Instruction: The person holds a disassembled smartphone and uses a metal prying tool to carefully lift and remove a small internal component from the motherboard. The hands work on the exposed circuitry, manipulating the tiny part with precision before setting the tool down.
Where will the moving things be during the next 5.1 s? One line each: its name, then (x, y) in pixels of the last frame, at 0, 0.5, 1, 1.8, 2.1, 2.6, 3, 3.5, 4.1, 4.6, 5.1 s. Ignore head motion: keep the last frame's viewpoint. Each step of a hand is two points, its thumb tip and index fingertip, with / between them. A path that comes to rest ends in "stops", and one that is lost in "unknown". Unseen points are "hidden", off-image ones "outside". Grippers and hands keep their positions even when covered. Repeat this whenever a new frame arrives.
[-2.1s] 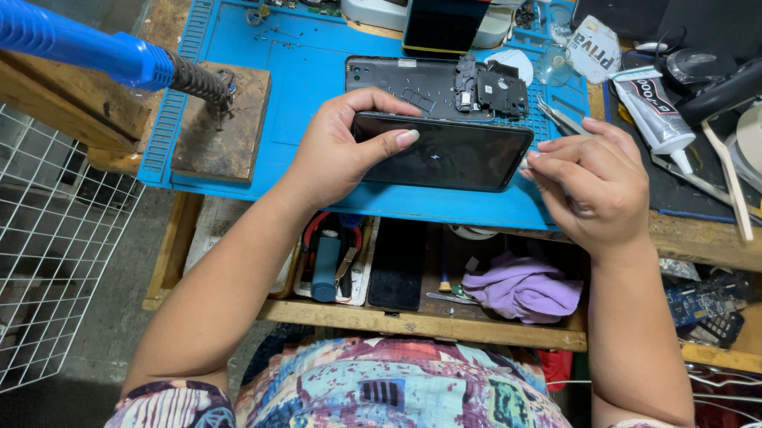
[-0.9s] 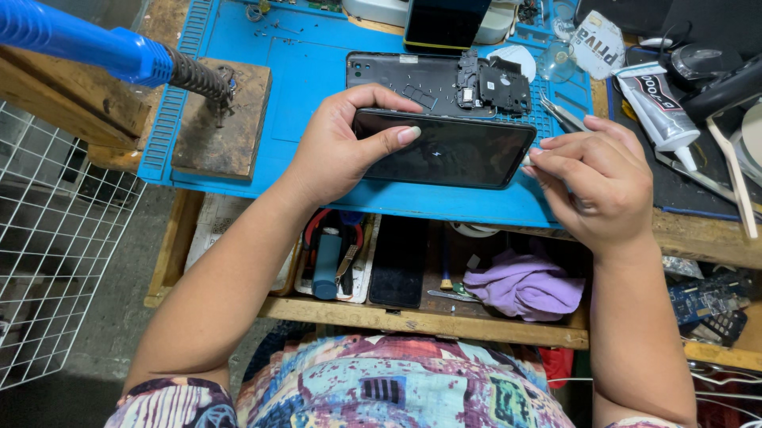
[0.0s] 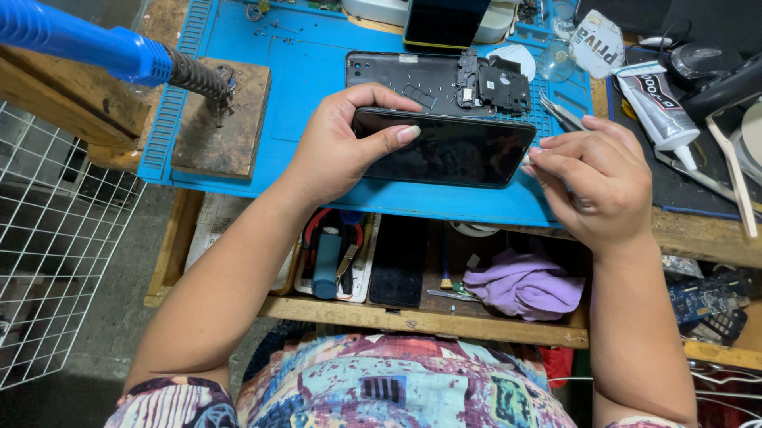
black smartphone: (444, 147) (445, 151) (430, 161) (435, 157) (438, 158) (435, 156) (439, 152) (439, 156) (434, 154) stops
curved metal tweezers: (568, 117) (568, 117) (568, 117) (568, 117) (568, 117) (568, 117) (581, 110) (497, 105) (487, 135) stops
white charging cable: (526, 159) (527, 161) (528, 166) (531, 176) (531, 176) (531, 176) (531, 176) (531, 176) hidden hidden hidden
left hand: (415, 136)/(415, 117) (413, 144)/(413, 123) (411, 164)/(410, 142) stops
right hand: (528, 164)/(539, 164) (527, 170)/(538, 164) (471, 159)/(468, 137) (438, 134)/(430, 120) (548, 88)/(541, 69) (600, 130)/(594, 111) (602, 122)/(590, 101) (537, 128)/(525, 96) (531, 151)/(503, 129) (532, 151)/(504, 133) (533, 150)/(501, 135)

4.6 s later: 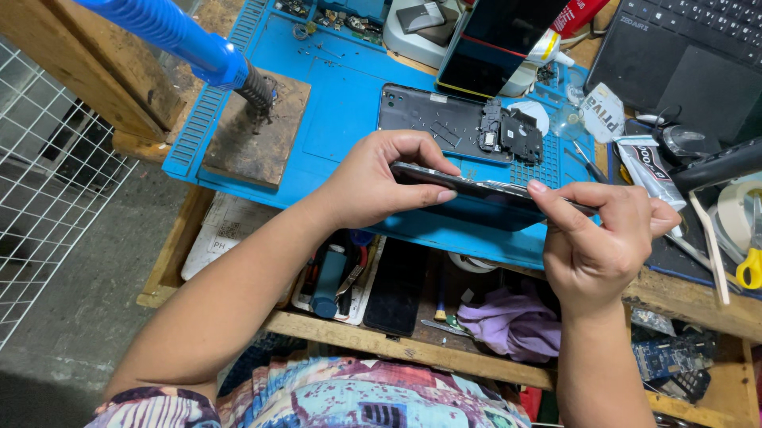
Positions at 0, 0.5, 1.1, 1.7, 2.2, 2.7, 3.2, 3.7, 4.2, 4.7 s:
left hand: (447, 200)/(448, 181) (446, 200)/(447, 181) (447, 200)/(448, 181) (447, 199)/(433, 171) (445, 198)/(419, 171) stops

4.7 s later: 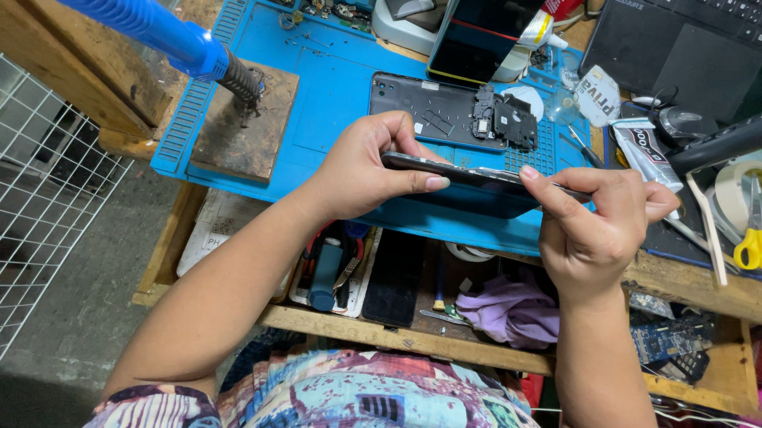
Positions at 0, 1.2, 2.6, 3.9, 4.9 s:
curved metal tweezers: (533, 183) (534, 184) (535, 184) (534, 184) (557, 173)
right hand: (552, 193)/(525, 174) (555, 193)/(526, 177) (554, 192)/(528, 174) (550, 191)/(525, 172) (580, 191)/(565, 171)

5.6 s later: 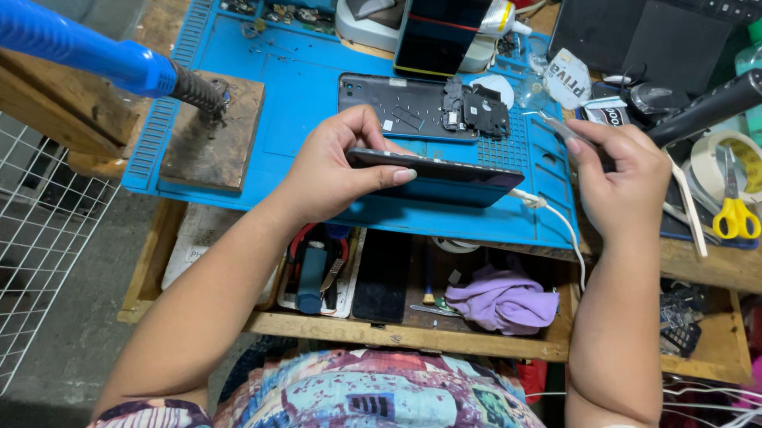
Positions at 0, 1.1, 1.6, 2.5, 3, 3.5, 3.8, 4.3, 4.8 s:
curved metal tweezers: (571, 136) (552, 148) stops
right hand: (573, 145)/(577, 127) (542, 149)/(550, 146) stops

